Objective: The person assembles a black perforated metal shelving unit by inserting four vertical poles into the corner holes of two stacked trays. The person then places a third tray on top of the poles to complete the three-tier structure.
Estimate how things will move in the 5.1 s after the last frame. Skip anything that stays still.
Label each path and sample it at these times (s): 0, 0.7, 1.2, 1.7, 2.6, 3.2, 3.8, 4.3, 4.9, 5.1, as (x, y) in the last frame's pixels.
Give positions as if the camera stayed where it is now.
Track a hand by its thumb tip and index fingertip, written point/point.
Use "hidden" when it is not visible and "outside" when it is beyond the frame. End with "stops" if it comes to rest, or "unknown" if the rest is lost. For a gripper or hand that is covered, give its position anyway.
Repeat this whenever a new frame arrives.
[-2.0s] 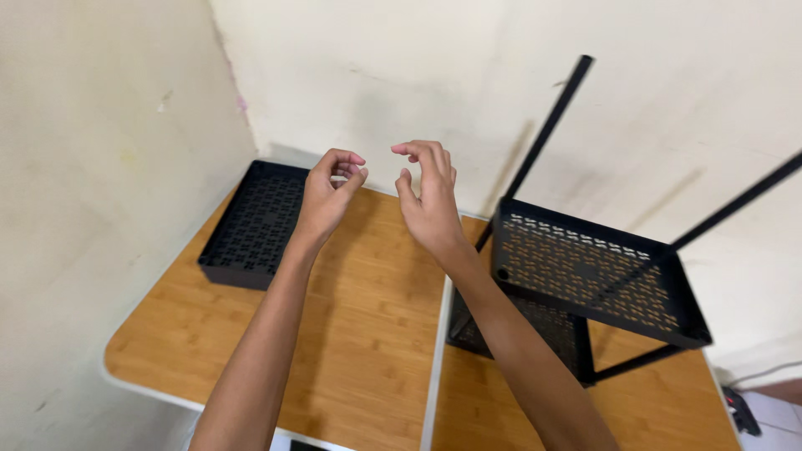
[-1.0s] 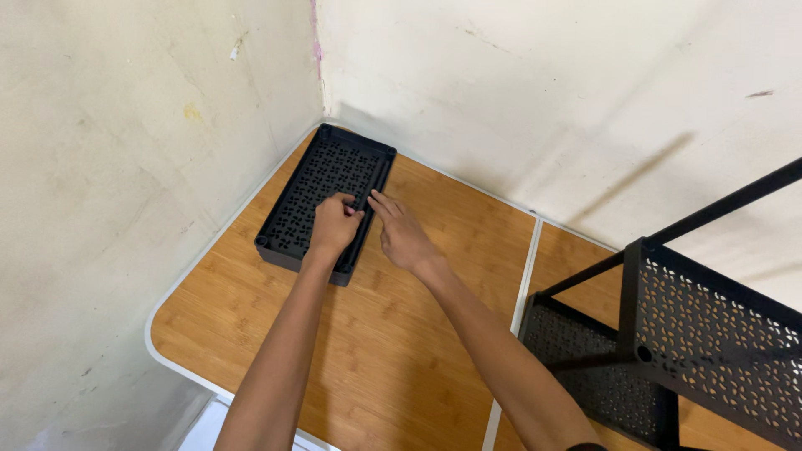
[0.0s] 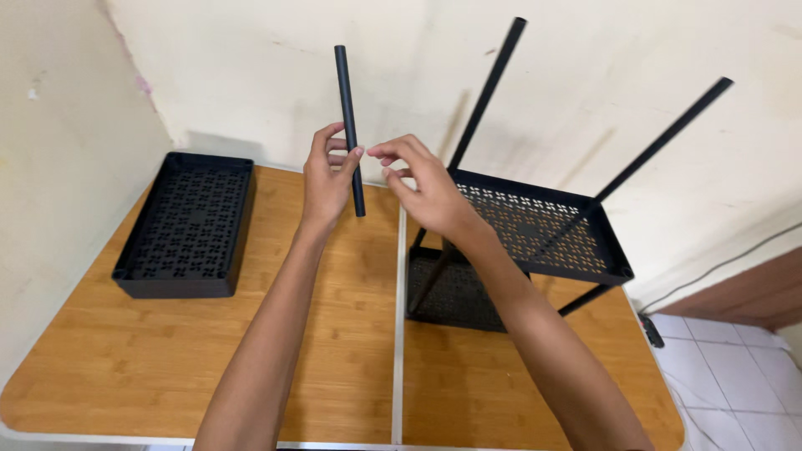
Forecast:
black tubular pole: (350, 132) (429, 99) (464, 114) (504, 125) (502, 131) (501, 131) (498, 134) (506, 128) (502, 135) (502, 135)
left hand: (361, 149)/(343, 123) (448, 124)/(418, 85) (481, 139)/(459, 96) (506, 162)/(494, 113) (527, 128)/(509, 154) (538, 105)/(509, 138) (524, 125)/(502, 160) (545, 82)/(529, 118) (531, 113)/(521, 151) (534, 121)/(504, 156)
right hand: (388, 169)/(371, 151) (516, 215)/(522, 188) (521, 195)/(521, 176) (530, 188)/(534, 176) (532, 188)/(534, 181) (531, 190)/(533, 182) (524, 202)/(526, 182) (528, 204)/(527, 188) (520, 208)/(527, 181) (522, 208)/(526, 184)

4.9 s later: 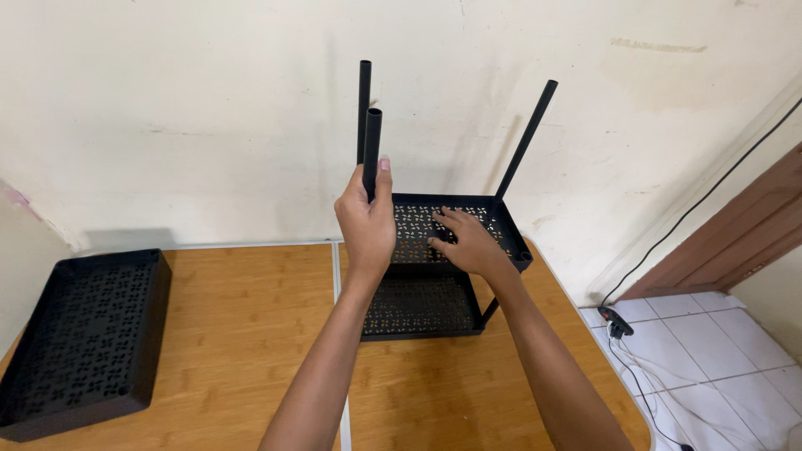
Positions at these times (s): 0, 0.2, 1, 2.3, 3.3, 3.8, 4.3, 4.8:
left hand: (387, 162)/(389, 198) (397, 167)/(374, 206) (392, 172)/(372, 208) (387, 191)/(369, 224) (383, 181)/(384, 208) (387, 194)/(369, 225) (384, 178)/(380, 219) (383, 176)/(379, 196)

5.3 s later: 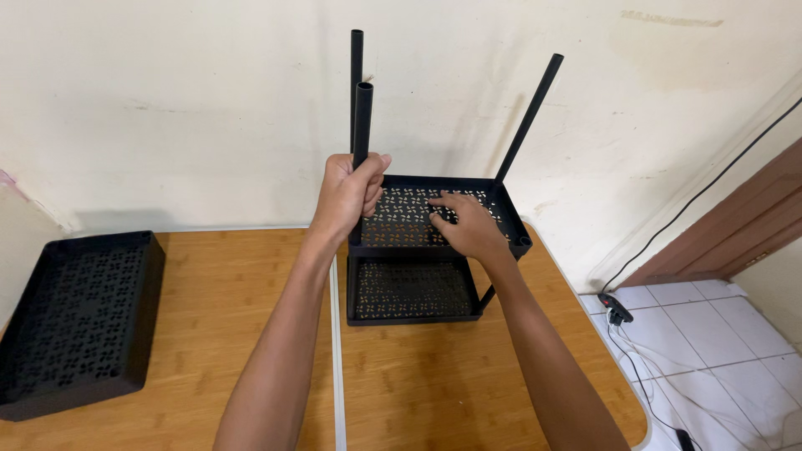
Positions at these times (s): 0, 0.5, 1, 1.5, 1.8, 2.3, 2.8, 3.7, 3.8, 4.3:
black tubular pole: (360, 163) (361, 165) (361, 165) (358, 164) (361, 167) (333, 217) stops
black tubular pole: hidden hidden hidden hidden hidden hidden hidden (81, 304) (80, 304) (76, 264)
left hand: (387, 153)/(366, 186) (379, 161)/(369, 205) (375, 169)/(372, 205) (380, 172)/(372, 208) (386, 175)/(366, 208) (314, 217)/(301, 192) (116, 283)/(119, 268) (94, 298)/(84, 297) (99, 295)/(85, 298) (76, 248)/(65, 249)
right hand: (432, 217)/(431, 202) (433, 218)/(432, 203) (433, 218)/(432, 204) (428, 219)/(431, 203) (432, 217)/(431, 207) (347, 232)/(338, 223) (183, 290)/(158, 258) (133, 305)/(85, 274) (138, 304)/(88, 273) (88, 269)/(80, 255)

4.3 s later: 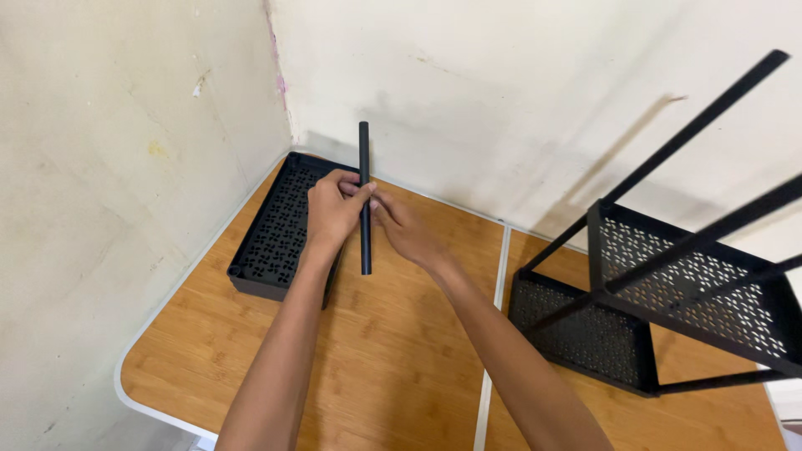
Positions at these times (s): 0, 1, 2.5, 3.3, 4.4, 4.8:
black tubular pole: (365, 198) outside outside outside outside outside
left hand: (373, 186)/(360, 182) (753, 211)/(734, 152) (702, 279)/(687, 250) (710, 282)/(694, 248) (706, 272)/(694, 241) (706, 272)/(692, 242)
right hand: (371, 205)/(362, 190) outside outside outside outside outside

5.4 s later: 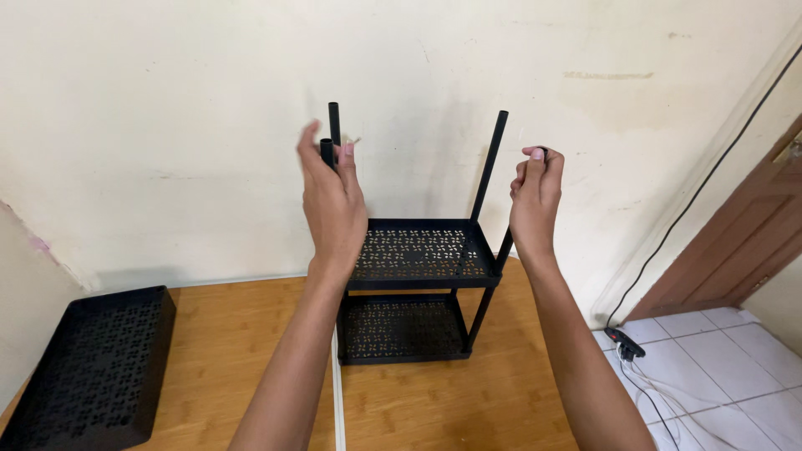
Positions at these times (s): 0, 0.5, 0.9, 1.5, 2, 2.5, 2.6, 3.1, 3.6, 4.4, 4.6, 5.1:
left hand: (344, 145)/(328, 129) (332, 133)/(345, 164) (340, 170)/(353, 187) (325, 175)/(343, 210) (342, 199)/(354, 221) (336, 198)/(348, 234) (333, 199)/(343, 236) (341, 145)/(350, 165) (328, 134)/(346, 167) (331, 189)/(346, 225) (337, 197)/(352, 226) (340, 213)/(350, 243)
right hand: (538, 150)/(523, 156) (563, 137)/(540, 167) (536, 191)/(521, 185) (538, 190)/(531, 224) (529, 201)/(515, 215) (513, 205)/(521, 241) (512, 209)/(526, 241) (544, 156)/(528, 170) (563, 149)/(543, 179) (541, 202)/(526, 234) (541, 206)/(524, 234) (536, 213)/(513, 230)

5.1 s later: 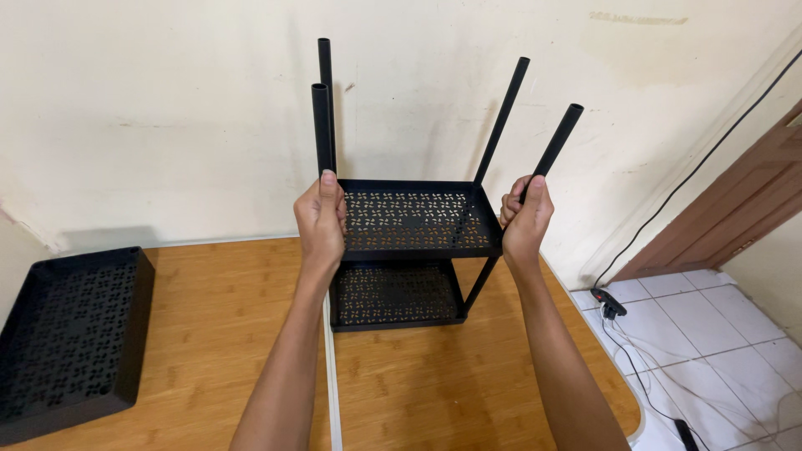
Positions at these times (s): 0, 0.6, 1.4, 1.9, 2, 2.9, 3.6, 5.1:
left hand: (325, 172)/(337, 207) (397, 193)/(391, 189) (418, 224)/(405, 200) (418, 226)/(403, 202) stops
right hand: (544, 177)/(516, 195) (539, 176)/(513, 187) (510, 173)/(529, 206) (535, 121)/(530, 154) (535, 115)/(534, 160) (503, 184)/(502, 216) (503, 172)/(522, 209) (553, 113)/(560, 114)

